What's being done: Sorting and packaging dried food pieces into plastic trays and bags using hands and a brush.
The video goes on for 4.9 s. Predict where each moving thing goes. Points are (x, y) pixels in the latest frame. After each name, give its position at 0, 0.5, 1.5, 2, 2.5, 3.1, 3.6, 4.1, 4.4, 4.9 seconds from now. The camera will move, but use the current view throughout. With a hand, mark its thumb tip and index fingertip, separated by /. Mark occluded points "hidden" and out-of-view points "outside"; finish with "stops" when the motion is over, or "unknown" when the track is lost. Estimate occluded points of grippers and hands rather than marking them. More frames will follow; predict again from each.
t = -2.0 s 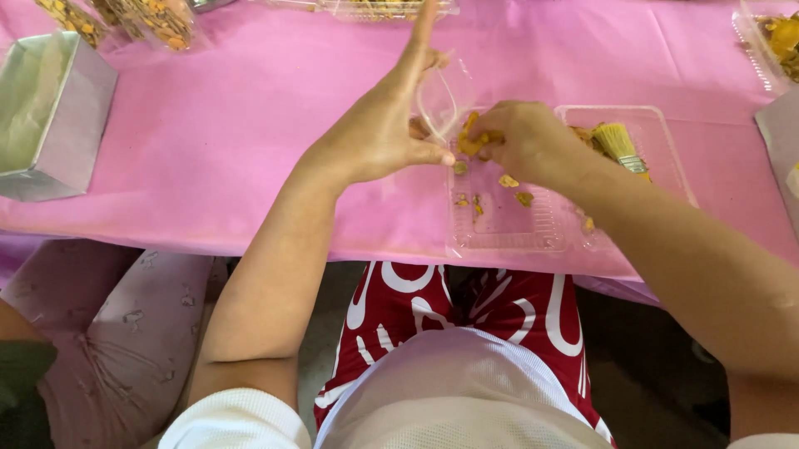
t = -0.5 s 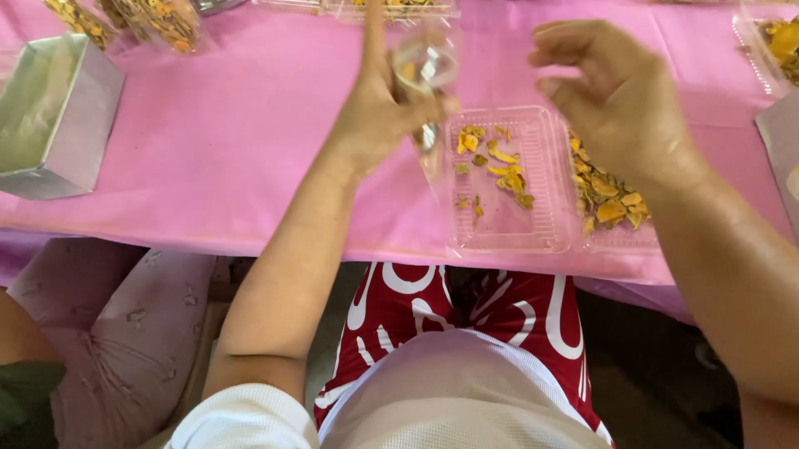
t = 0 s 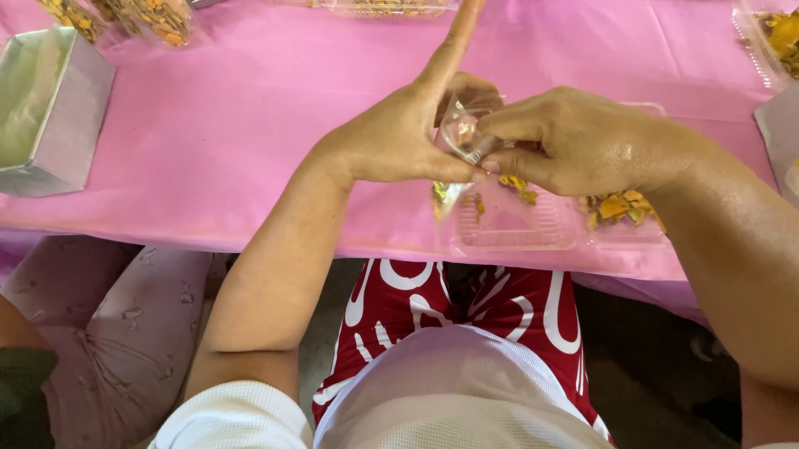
clear zip bag: (459, 150) (458, 143) (432, 103) (432, 108) (438, 112) (452, 116) (479, 104) (477, 107) (473, 106) (398, 62)
pinch of dried yellow pieces: hidden hidden (476, 143) (479, 152) (495, 149) (519, 130) (508, 100) (508, 70) hidden hidden
left hand: (489, 182)/outside (476, 178)/(467, 11) (419, 142)/(428, 63) (418, 144)/(424, 74) (421, 146)/(433, 82) (430, 152)/(445, 90) (471, 151)/(472, 83) (485, 145)/(479, 53) (490, 142)/(482, 48) (423, 65)/(418, 6)
right hand: (492, 170)/(481, 173) (480, 156)/(458, 166) (483, 142)/(469, 137) (481, 141)/(478, 145) (504, 163)/(484, 146) (514, 152)/(496, 145) (511, 80)/(501, 74) (530, 70)/(509, 23) (534, 64)/(489, 14) (517, 123)/(501, 94)

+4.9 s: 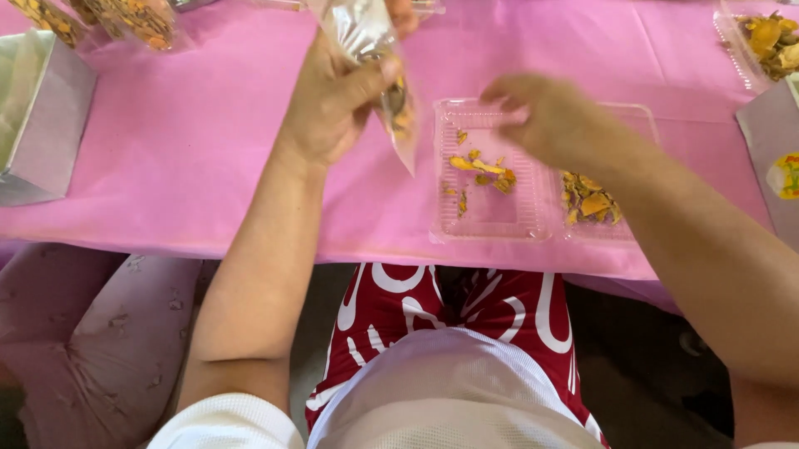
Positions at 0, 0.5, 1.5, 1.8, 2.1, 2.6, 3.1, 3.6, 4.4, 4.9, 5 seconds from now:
clear zip bag: (381, 69) (406, 94) (462, 114) (406, 71) (407, 90) (424, 100) (451, 118) (450, 107) (522, 49) (530, 88) (555, 92)
pinch of dried yellow pieces: (472, 163) (466, 155) (493, 75) hidden hidden hidden hidden hidden hidden hidden hidden
pinch of dried yellow pieces: (502, 182) (502, 182) (502, 182) (502, 182) (484, 170) (500, 139) (484, 69) hidden hidden hidden hidden
left hand: (406, 72)/(401, 13) (420, 144)/(415, 31) (472, 153)/(463, 61) (444, 101)/outside (443, 125)/(414, 11) (444, 148)/(431, 39) (469, 158)/(458, 58) (476, 147)/(454, 42) (478, 122)/(478, 62) (469, 137)/(480, 112) (474, 133)/(487, 93)
right hand: (502, 127)/(487, 99) (478, 155)/(463, 164) (489, 75)/(491, 65) (506, 147)/(490, 116) (507, 168)/(474, 175) (500, 154)/(489, 152) (476, 86)/(480, 65) (495, 52)/(481, 38) (605, 7)/(593, 2) (603, 45)/(587, 52) (592, 57)/(575, 61)

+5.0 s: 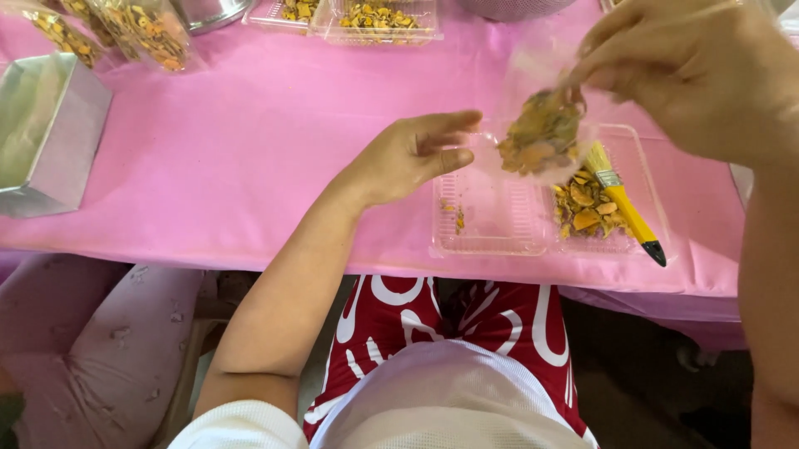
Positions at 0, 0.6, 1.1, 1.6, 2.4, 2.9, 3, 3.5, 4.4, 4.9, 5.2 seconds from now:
clear zip bag: (544, 115) (521, 159) (523, 158) (508, 163) (514, 145) (503, 155) (499, 147) (492, 155) (523, 111) (505, 83) (491, 129)
left hand: (470, 152)/(482, 114) (489, 118)/(499, 102) (502, 131)/(505, 111) (511, 140)/(510, 134) (510, 132)/(510, 129) (513, 134)/(516, 122) (499, 127)/(493, 120) (493, 129)/(489, 112) (461, 149)/(476, 94) (461, 146)/(444, 78) (479, 205)/(490, 127)
right hand: (577, 84)/(562, 88) (543, 110)/(553, 117) (545, 117)/(565, 77) (525, 139)/(529, 135) (554, 125)/(551, 149) (538, 130)/(532, 137) (538, 128)/(537, 134) (567, 124)/(556, 136) (601, 71)/(599, 50) (529, 169)/(562, 134) (566, 185)/(579, 174)

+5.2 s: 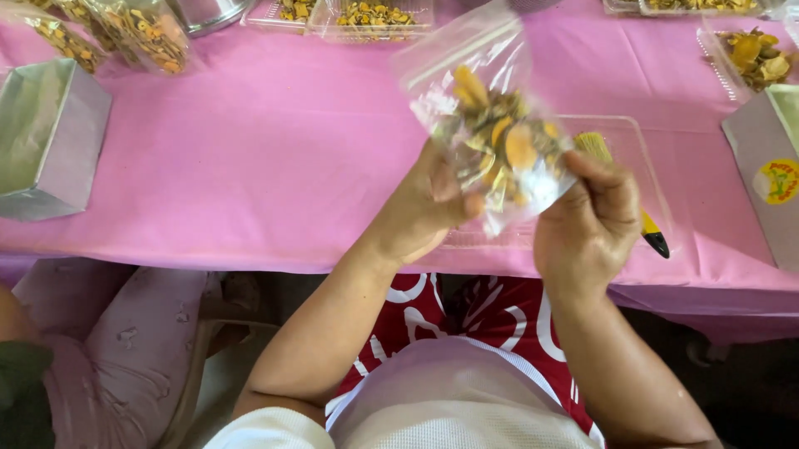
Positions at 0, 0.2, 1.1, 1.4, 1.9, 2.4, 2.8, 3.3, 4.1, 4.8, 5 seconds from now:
clear zip bag: (487, 122) (461, 171) (450, 180) (448, 186) (464, 167) (490, 18) (501, 27) (522, 27) (513, 10) stops
clear plastic clamshell tray: (543, 187) (543, 187) (543, 187) (543, 187) (543, 187) (543, 187) (543, 187) (543, 187) (543, 187) (508, 160) (514, 173)
yellow-handled brush: (644, 220) (644, 220) (644, 220) (644, 220) (644, 220) (644, 220) (644, 220) (644, 220) (644, 220) (588, 171) (598, 176)
left hand: (476, 198)/(486, 120) (480, 234)/(497, 153) (491, 247)/(469, 127) (483, 250)/(488, 164) (476, 276)/(487, 158) (470, 75)/(454, 76) (485, 86)/(466, 57) (485, 97)/(466, 3) (464, 95)/(447, 12) (432, 130)/(429, 104) (433, 140)/(431, 119)
right hand: (565, 176)/(577, 164) (526, 212)/(528, 206) (504, 232)/(504, 222) (501, 241)/(501, 234) (488, 237)/(486, 236) (504, 293)/(482, 262) (526, 311)/(501, 294) (540, 317)/(513, 310) (586, 327)/(549, 323) (592, 214)/(601, 191) (606, 215)/(614, 194)

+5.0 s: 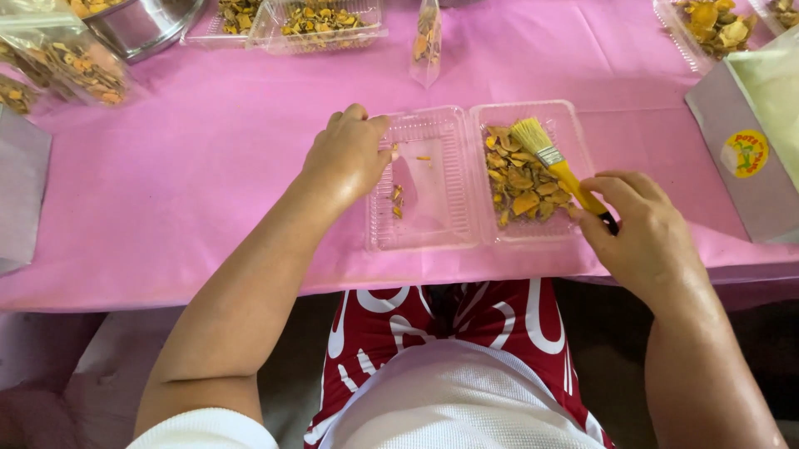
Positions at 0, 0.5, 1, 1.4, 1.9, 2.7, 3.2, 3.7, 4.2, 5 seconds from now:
clear plastic clamshell tray: (477, 176) (479, 159) stops
yellow-handled brush: (562, 172) (623, 119) (601, 141) (617, 132) (667, 13) (584, 55) (557, 76) (578, 60) (593, 38) (585, 122)
curled dried yellow slice: hidden (515, 130) (521, 120) (526, 113) (476, 59) (471, 70) (503, 75) (516, 47) (467, 55) (412, 153)
left hand: (391, 148)/(387, 126) (482, 144)/(483, 162) (488, 127)/(505, 145) (490, 116)/(507, 128) (456, 63)/(464, 53) (461, 75)/(460, 48) (488, 67)/(494, 22) (516, 72)/(521, 57) (469, 73)/(468, 79) (390, 157)/(388, 133)
right hand: (574, 211)/(581, 188) (680, 147)/(663, 131) (651, 174)/(636, 164) (663, 167)/(647, 157) outside (603, 36)/(593, 39) (518, 81)/(532, 57) (525, 60)/(538, 55) (585, 32)/(578, 38) (539, 132)/(535, 129)

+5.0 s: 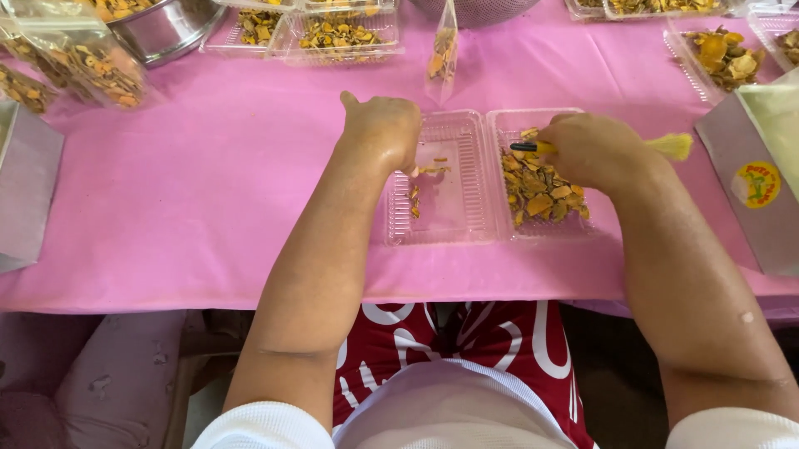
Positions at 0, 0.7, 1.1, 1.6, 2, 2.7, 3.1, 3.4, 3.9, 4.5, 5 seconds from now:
yellow-handled brush: (599, 147) (595, 151) (573, 124) (633, 72) (603, 94) (569, 91) (562, 68) (615, 55) (582, 84) (601, 142) (568, 115)
flat dried orange slice: hidden hidden (549, 146) (517, 110) (494, 97) (532, 92) (522, 102) (499, 92) (490, 89) (414, 171) hidden
left hand: (404, 173)/(403, 150) (452, 109)/(485, 106) (500, 113)/(500, 118) (509, 116)/(516, 116) (498, 110)/(495, 112) (518, 101)/(525, 92) (516, 95)/(519, 95) (490, 87)/(493, 90) (482, 86)/(487, 84) (397, 127)/(417, 137) (526, 131)/(526, 126)
right hand: (552, 155)/(549, 151) (546, 153)/(567, 163) (554, 133)/(569, 147) (594, 49)/(583, 52) (614, 104)/(587, 96) (544, 101)/(543, 73) (541, 93)/(532, 95) (603, 64)/(594, 47) (582, 79)/(572, 76) (570, 158)/(567, 170) (539, 121)/(536, 125)

